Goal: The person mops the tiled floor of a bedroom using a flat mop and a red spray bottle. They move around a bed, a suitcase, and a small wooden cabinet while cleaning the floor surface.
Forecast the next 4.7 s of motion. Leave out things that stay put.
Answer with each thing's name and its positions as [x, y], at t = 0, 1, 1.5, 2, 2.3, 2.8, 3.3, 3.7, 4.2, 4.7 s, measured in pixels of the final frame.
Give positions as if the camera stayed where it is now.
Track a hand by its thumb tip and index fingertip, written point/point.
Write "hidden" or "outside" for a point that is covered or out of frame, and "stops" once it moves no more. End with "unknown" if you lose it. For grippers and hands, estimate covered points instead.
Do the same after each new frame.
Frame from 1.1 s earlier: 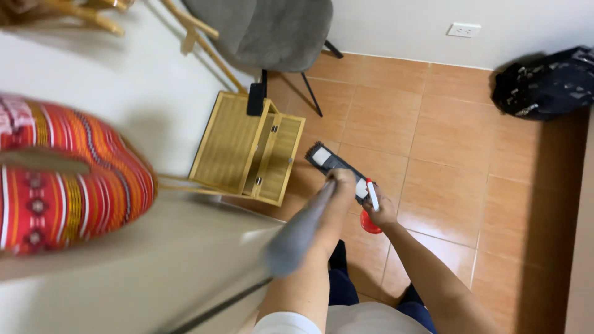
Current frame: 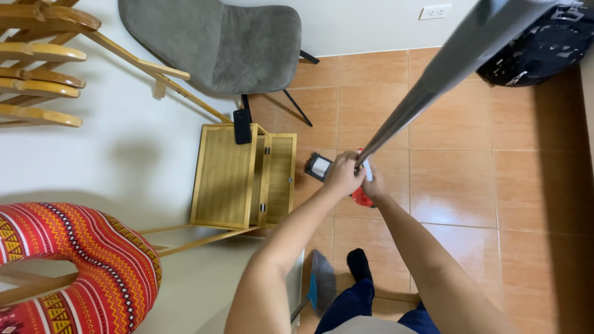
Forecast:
gray flat mop: [358, 162] [347, 96] [368, 39] [378, 18] [379, 17] [383, 11] [365, 39] stops
red spray bottle: [365, 187] [410, 140] [425, 83] [412, 66] [400, 62] [408, 50] [420, 49] [434, 70] [441, 117] [401, 170]
left hand: [370, 174]/[362, 156] [356, 74]/[359, 85] [383, 10]/[382, 22] outside/[379, 1] [384, 11]/[379, 11] [393, 27]/[381, 21] [424, 47]/[417, 10] [438, 69]/[432, 34] [454, 99]/[449, 77] [411, 159]/[400, 138]
right hand: [360, 170]/[358, 158] [409, 124]/[410, 109] [421, 71]/[422, 53] [409, 52]/[413, 37] [398, 48]/[405, 33] [405, 34]/[414, 19] [417, 22]/[425, 16] [436, 59]/[442, 34] [454, 104]/[448, 89] [407, 157]/[403, 145]

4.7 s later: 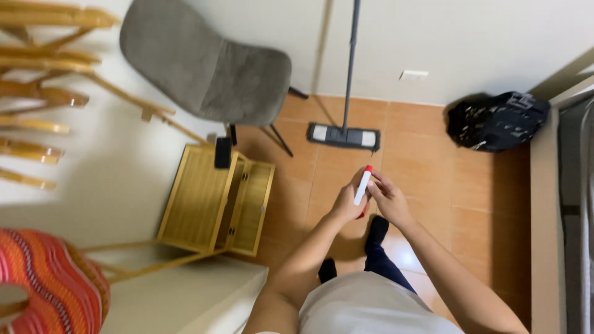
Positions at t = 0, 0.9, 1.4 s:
red spray bottle: [362, 197] [315, 228] [407, 280]
left hand: [371, 188]/[365, 165] [328, 227]/[318, 204] [398, 286]/[405, 273]
right hand: [370, 184]/[369, 171] [315, 237]/[325, 207] [406, 274]/[418, 257]

